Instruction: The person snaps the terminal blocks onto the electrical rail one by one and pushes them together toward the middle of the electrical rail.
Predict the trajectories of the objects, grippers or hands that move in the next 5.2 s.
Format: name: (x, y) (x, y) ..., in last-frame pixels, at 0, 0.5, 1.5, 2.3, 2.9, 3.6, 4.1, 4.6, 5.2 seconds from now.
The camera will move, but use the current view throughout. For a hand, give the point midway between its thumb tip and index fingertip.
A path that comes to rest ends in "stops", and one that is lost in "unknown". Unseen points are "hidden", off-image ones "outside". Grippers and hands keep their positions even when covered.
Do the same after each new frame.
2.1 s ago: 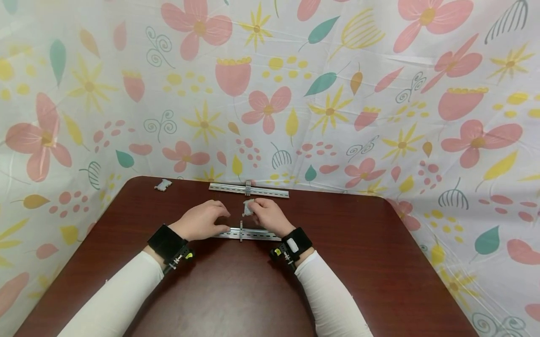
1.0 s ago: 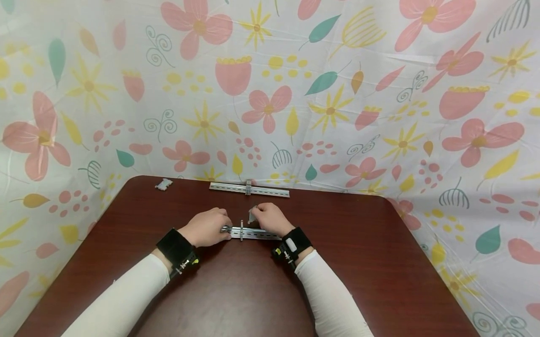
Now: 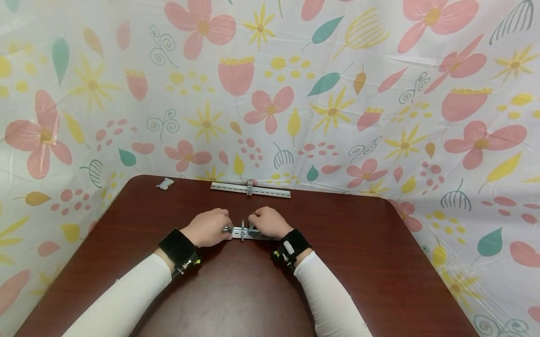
right hand: (264, 220) (261, 222) (259, 227) (258, 230) stops

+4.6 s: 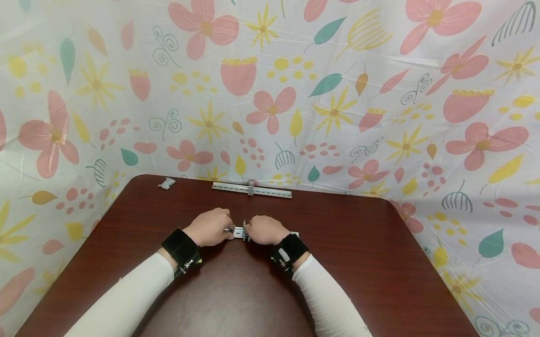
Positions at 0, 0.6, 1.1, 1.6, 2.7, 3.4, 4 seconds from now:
left hand: (241, 235) (241, 235) (241, 235) (232, 217) (185, 186) stops

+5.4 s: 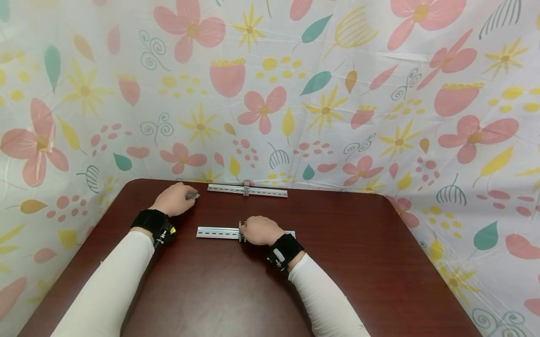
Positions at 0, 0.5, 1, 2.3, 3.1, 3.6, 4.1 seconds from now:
gray terminal block: (192, 197) (209, 194) (223, 198) (229, 197) (241, 202) (242, 204) (240, 207)
left hand: (203, 196) (221, 195) (235, 199) (240, 197) (252, 198) (255, 201) (243, 198)
right hand: (253, 234) (253, 234) (253, 234) (259, 213) (258, 202) (257, 204) (255, 206)

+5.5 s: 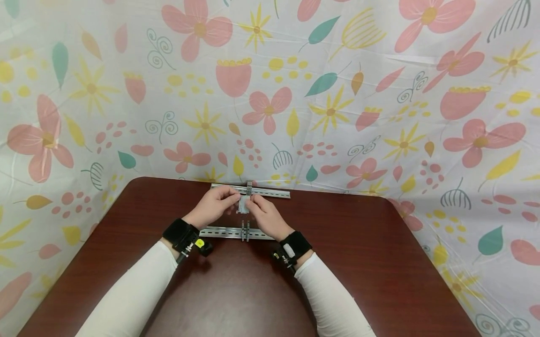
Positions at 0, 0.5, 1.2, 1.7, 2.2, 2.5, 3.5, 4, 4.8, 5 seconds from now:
gray terminal block: (244, 204) (245, 204) (252, 203) (255, 213) (254, 222) (254, 224) (254, 227) stops
left hand: (248, 199) (248, 198) (246, 225) (244, 234) stops
right hand: (256, 206) (258, 207) (266, 206) (266, 214) (266, 221) (265, 223) (264, 229) (264, 231) stops

